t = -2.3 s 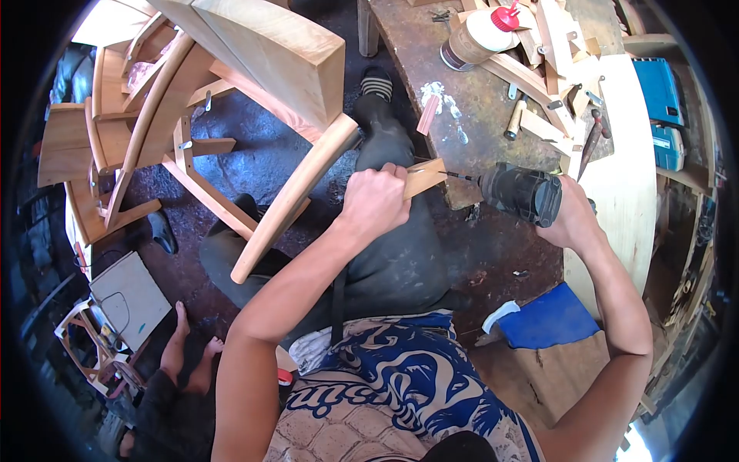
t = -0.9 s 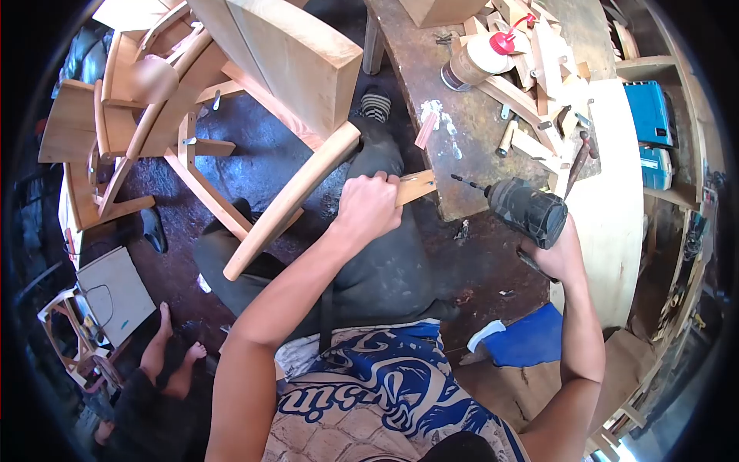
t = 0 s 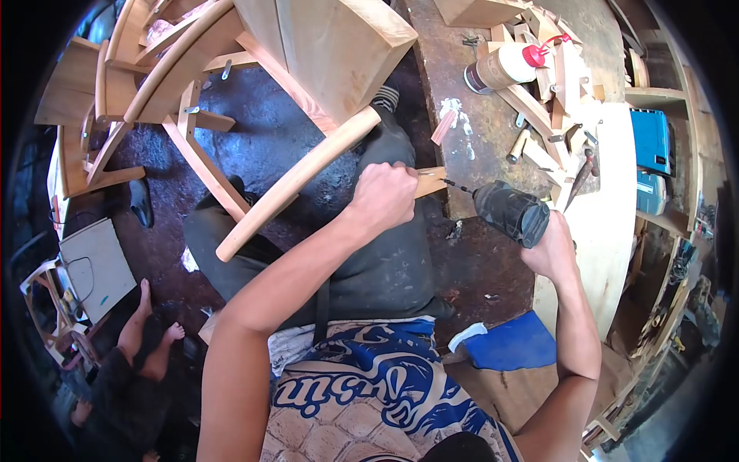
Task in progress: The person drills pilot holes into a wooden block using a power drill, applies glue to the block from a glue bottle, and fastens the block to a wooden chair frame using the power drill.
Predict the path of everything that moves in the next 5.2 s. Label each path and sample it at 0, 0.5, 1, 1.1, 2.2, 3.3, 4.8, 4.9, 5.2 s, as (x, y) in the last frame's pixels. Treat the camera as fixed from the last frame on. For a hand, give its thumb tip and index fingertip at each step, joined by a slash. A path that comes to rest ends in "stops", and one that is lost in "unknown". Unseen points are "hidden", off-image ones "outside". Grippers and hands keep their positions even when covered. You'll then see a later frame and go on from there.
right hand: (523, 232)/(518, 223) (529, 234)/(525, 225) (533, 223)/(529, 214) (533, 224)/(530, 215) (529, 231)/(528, 222) (513, 225)/(511, 195) (510, 237)/(515, 216) (513, 237)/(516, 215) (525, 235)/(524, 223)

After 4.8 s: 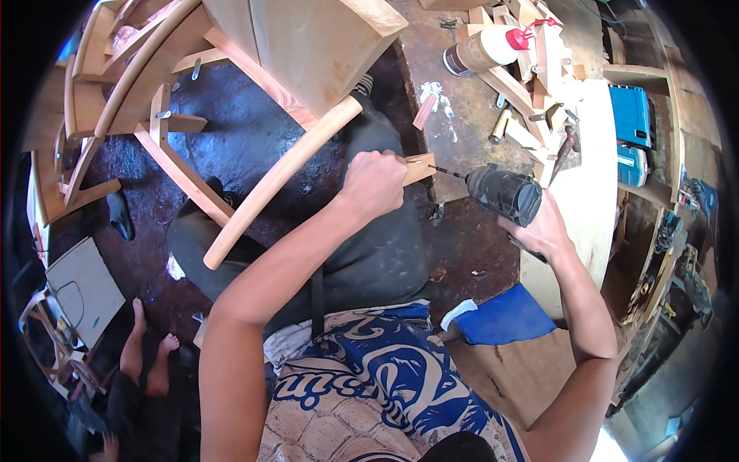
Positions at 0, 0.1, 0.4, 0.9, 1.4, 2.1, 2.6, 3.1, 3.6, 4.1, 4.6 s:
angled wooden block: (417, 167) (417, 169) (417, 171) (418, 174) (419, 174) (415, 196) (411, 224) (310, 230) (295, 263) (282, 285) (302, 303)
cordless power drill: (506, 194) (505, 194) (508, 199) (515, 201) (523, 204) (573, 202) (558, 213) stops
wood glue bottle with red cap: (483, 51) (483, 51) (483, 51) (483, 51) (483, 51) (483, 51) (483, 51) (484, 41) (559, 108) (565, 441) (400, 364)
left hand: (393, 183)/(389, 172) (393, 182)/(388, 171) (394, 183)/(390, 170) (398, 189)/(391, 172) (398, 190)/(392, 172) (404, 214)/(411, 180) (389, 243)/(413, 189) (278, 254)/(319, 203) (271, 275)/(300, 238) (256, 289)/(287, 258) (275, 310)/(311, 275)
right hand: (500, 219)/(504, 198) (504, 219)/(505, 197) (515, 216)/(513, 204) (518, 211)/(521, 201) (518, 209)/(519, 200) (530, 171)/(544, 164) (497, 200)/(506, 200) (499, 61)/(464, 29) (616, 137)/(586, 82) outside/(623, 413) (442, 405)/(438, 314)

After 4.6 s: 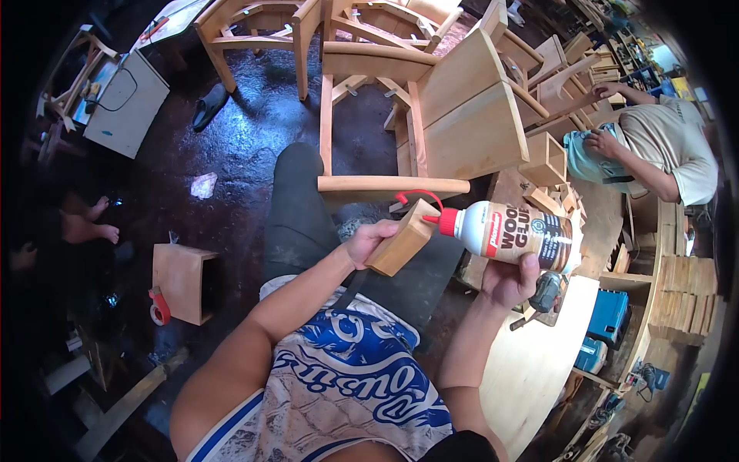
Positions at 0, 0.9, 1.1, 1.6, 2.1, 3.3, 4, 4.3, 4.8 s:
angled wooden block: (403, 238) (398, 253) (400, 253) (401, 253) (413, 216) (403, 216) (417, 212) (416, 214) (397, 213)
wood glue bottle with red cap: (512, 234) (508, 241) (513, 241) (513, 255) (508, 257) (535, 244) (534, 211) stops
left hand: (391, 224)/(420, 228) (387, 237)/(419, 242) (391, 237)/(420, 243) (389, 235)/(421, 243) (402, 194)/(429, 194) (399, 195)/(423, 201) (412, 194)/(433, 198) (409, 194)/(433, 199) (388, 194)/(416, 197)
right hand: (528, 257)/(535, 213) (528, 259)/(529, 215) (531, 258)/(533, 219) (523, 288)/(558, 226) (527, 291)/(549, 227) (553, 258)/(547, 229) (524, 222)/(517, 210) (478, 230)/(491, 225) (493, 237)/(494, 237)

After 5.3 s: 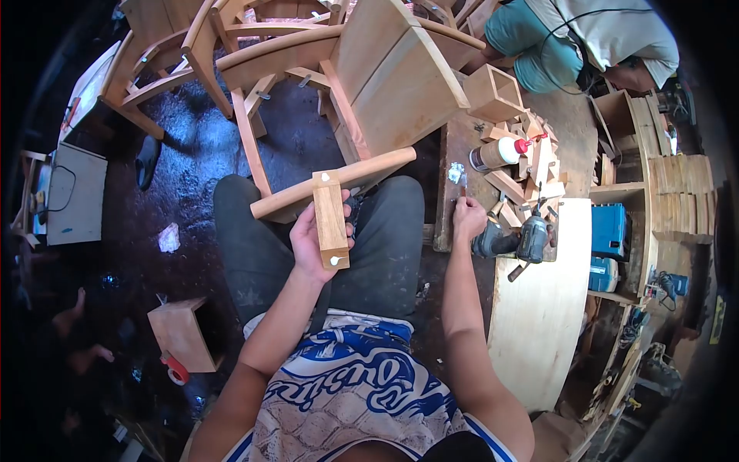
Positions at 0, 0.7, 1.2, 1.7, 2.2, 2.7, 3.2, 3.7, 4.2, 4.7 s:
angled wooden block: (330, 219) (336, 213) (352, 203) (355, 215) (355, 216) (358, 220) (359, 220) (354, 218) (348, 213) (341, 213)
thin flat wooden stick: (463, 186) (447, 184) (396, 240) (393, 253) (387, 245) (393, 247) (388, 244) (390, 239) (383, 245) (386, 239)
left hand: (312, 202)/(347, 192) (317, 196)/(351, 186) (319, 183)/(349, 170) (323, 195)/(354, 188) (327, 200)/(353, 193) (330, 200)/(354, 192) (331, 201)/(357, 194) (323, 198)/(351, 189) (315, 196)/(344, 186) (310, 197)/(339, 185)
right hand: (465, 199)/(467, 198) (449, 198)/(445, 197) (414, 259)/(414, 252) (420, 256)/(419, 252) (413, 263)/(408, 242) (410, 247)/(411, 231) (404, 242)/(403, 227) (406, 240)/(403, 227) (400, 243)/(396, 232) (404, 240)/(403, 227)

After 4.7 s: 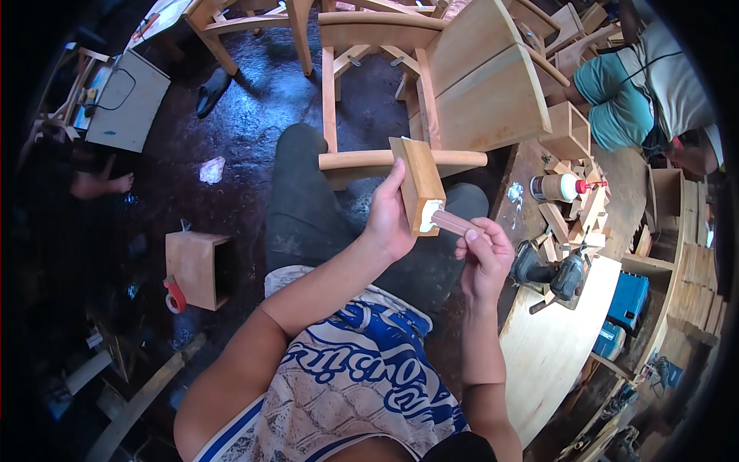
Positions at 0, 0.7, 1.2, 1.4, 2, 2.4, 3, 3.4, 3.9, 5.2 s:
angled wooden block: (419, 186) (421, 181) (418, 182) (423, 186) (427, 190) (432, 195) (430, 191) (424, 186) (430, 193) (440, 228)
thin flat wooden stick: (455, 224) (451, 225) (448, 229) (446, 230) (448, 228) (463, 205) (461, 230) (459, 242) (468, 223) (498, 201)
left hand: (395, 161)/(426, 160) (391, 157)/(423, 154) (390, 157)/(422, 153) (395, 159)/(428, 160) (399, 163)/(431, 164) (406, 168)/(435, 167) (405, 166)/(437, 163) (398, 158)/(432, 157) (404, 167)/(436, 163) (429, 227)/(454, 214)
right hand: (471, 230)/(472, 219) (465, 231)/(464, 220) (464, 234)/(465, 222) (464, 235)/(468, 223) (465, 232)/(470, 222) (481, 218)/(488, 209) (473, 238)/(476, 227) (475, 247)/(478, 238) (485, 231)/(490, 220) (517, 212)/(516, 198)

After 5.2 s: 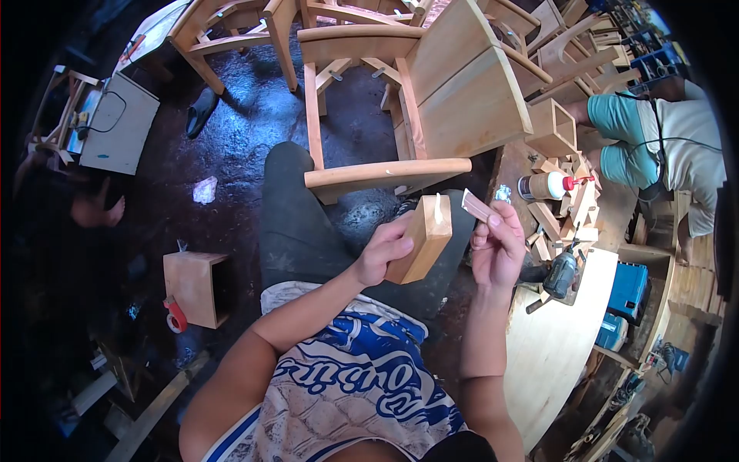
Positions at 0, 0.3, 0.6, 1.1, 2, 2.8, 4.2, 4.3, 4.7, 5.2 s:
angled wooden block: (421, 239) (423, 244) (424, 226) (424, 229) (424, 251) (419, 251) (304, 204) stops
thin flat wooden stick: (478, 208) (472, 214) (487, 232) (479, 237) (461, 242) (449, 236) (402, 169) (406, 169) (408, 172) (401, 176)
left hand: (409, 239)/(436, 224) (418, 261)/(432, 222) (407, 244)/(429, 205) (410, 249)/(431, 209) (419, 265)/(429, 237) (412, 253)/(428, 238) (288, 194)/(320, 184) stops
right hand: (498, 217)/(496, 203) (494, 218)/(487, 202) (514, 232)/(510, 218) (503, 238)/(501, 225) (476, 245)/(476, 234) (469, 234)/(467, 224) (418, 181)/(411, 177) (420, 181)/(412, 176) (407, 187)/(405, 184) (398, 189)/(398, 187)

